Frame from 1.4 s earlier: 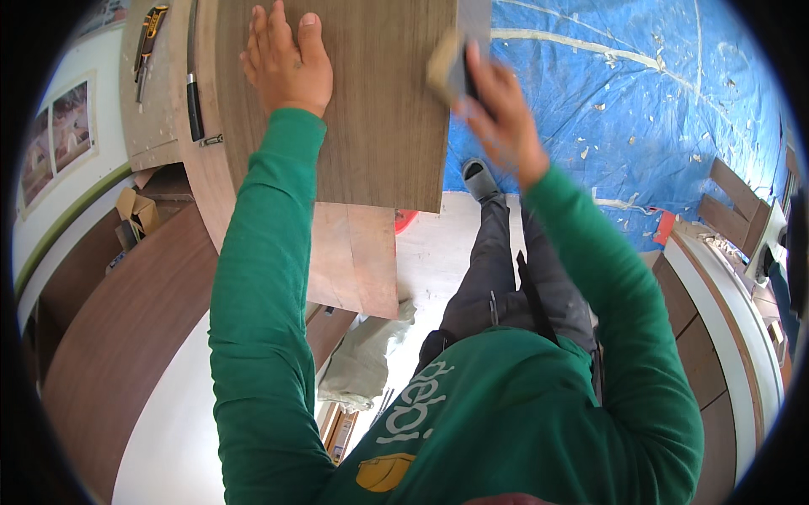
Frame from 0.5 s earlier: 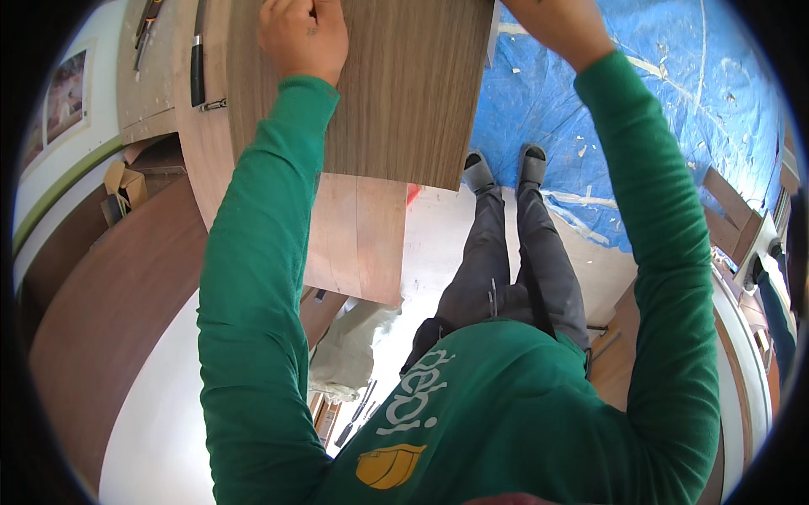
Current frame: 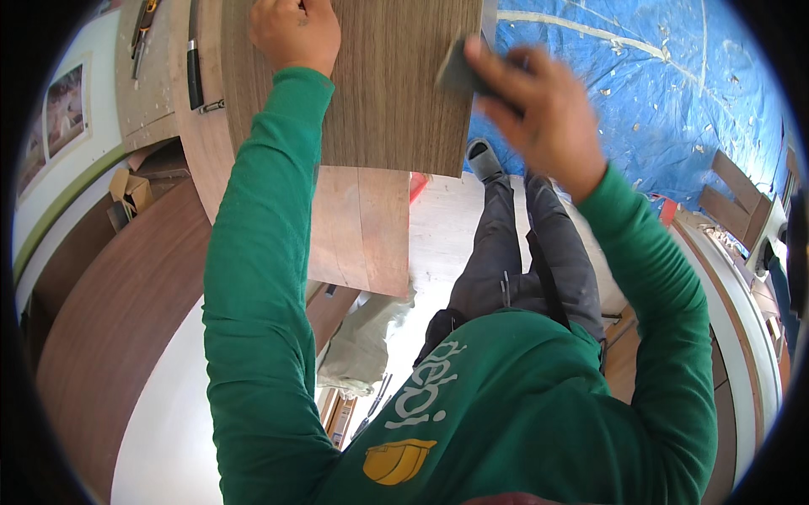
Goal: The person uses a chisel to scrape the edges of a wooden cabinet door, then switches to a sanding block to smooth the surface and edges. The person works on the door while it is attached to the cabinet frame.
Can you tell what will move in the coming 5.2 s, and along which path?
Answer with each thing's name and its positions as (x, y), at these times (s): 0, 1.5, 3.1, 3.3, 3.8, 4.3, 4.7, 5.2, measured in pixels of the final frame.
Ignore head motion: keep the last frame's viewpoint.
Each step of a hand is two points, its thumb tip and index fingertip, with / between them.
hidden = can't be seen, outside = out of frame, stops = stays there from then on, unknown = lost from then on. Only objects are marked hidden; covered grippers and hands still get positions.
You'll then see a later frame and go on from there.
wooden sanding block with dark sandpaper: (473, 73) (526, 159) (508, 156) (508, 100) (569, 183) (563, 192) (534, 174) (464, 87)
left hand: outside outside outside outside (453, 30)/outside (471, 230)/(493, 194) (481, 54)/outside outside
right hand: (486, 103)/(467, 50) (507, 151)/(539, 88) (484, 125)/(509, 54) (478, 100)/(507, 34) (559, 171)/(592, 120) (555, 176)/(575, 125) (525, 157)/(545, 120) (456, 121)/(471, 62)

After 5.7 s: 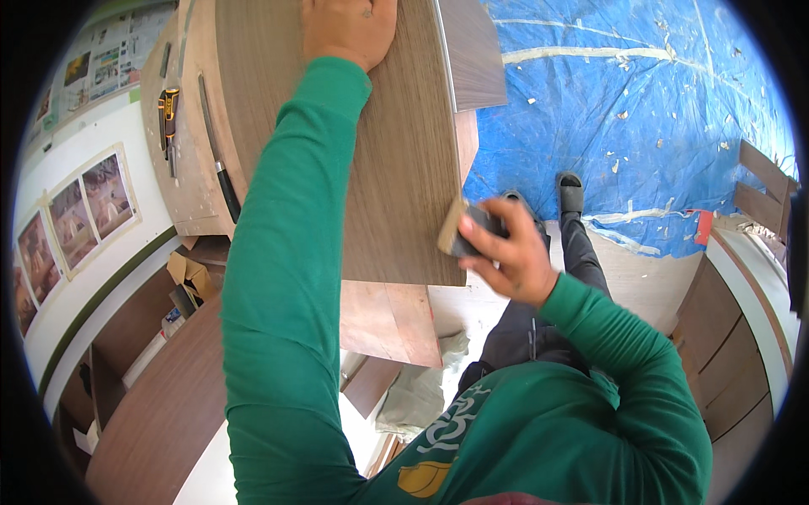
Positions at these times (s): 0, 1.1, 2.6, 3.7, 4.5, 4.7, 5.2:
wooden sanding block with dark sandpaper: (465, 230) (447, 107) (444, 105) (412, 8) outside outside outside
right hand: (463, 253)/(457, 205) (462, 127)/(426, 80) (447, 135)/(443, 75) (415, 31)/outside outside outside outside

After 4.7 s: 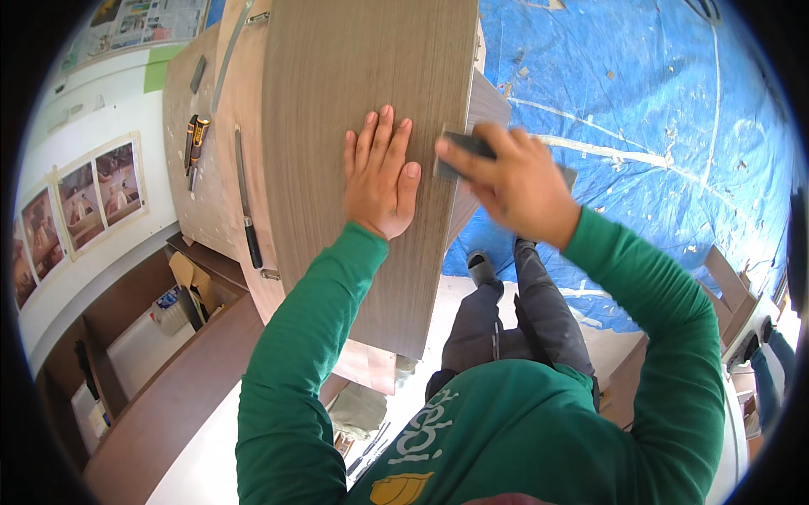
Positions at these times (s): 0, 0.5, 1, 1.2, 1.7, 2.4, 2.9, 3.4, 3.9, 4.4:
wooden sanding block with dark sandpaper: (474, 158) (459, 167) (467, 285) (526, 255) (547, 257) (464, 29) outside outside outside outside
left hand: (409, 164)/(402, 122) (409, 162)/(400, 120) (436, 176)/(424, 123) (448, 204)/(465, 148) (472, 16)/outside (430, 71)/(415, 21) (431, 76)/(419, 22) stops
right hand: (471, 159)/(438, 124) (473, 173)/(438, 142) (477, 303)/(452, 278) (521, 281)/(522, 241) (541, 254)/(546, 219) (458, 56)/(470, 17) (468, 11)/outside outside outside outside

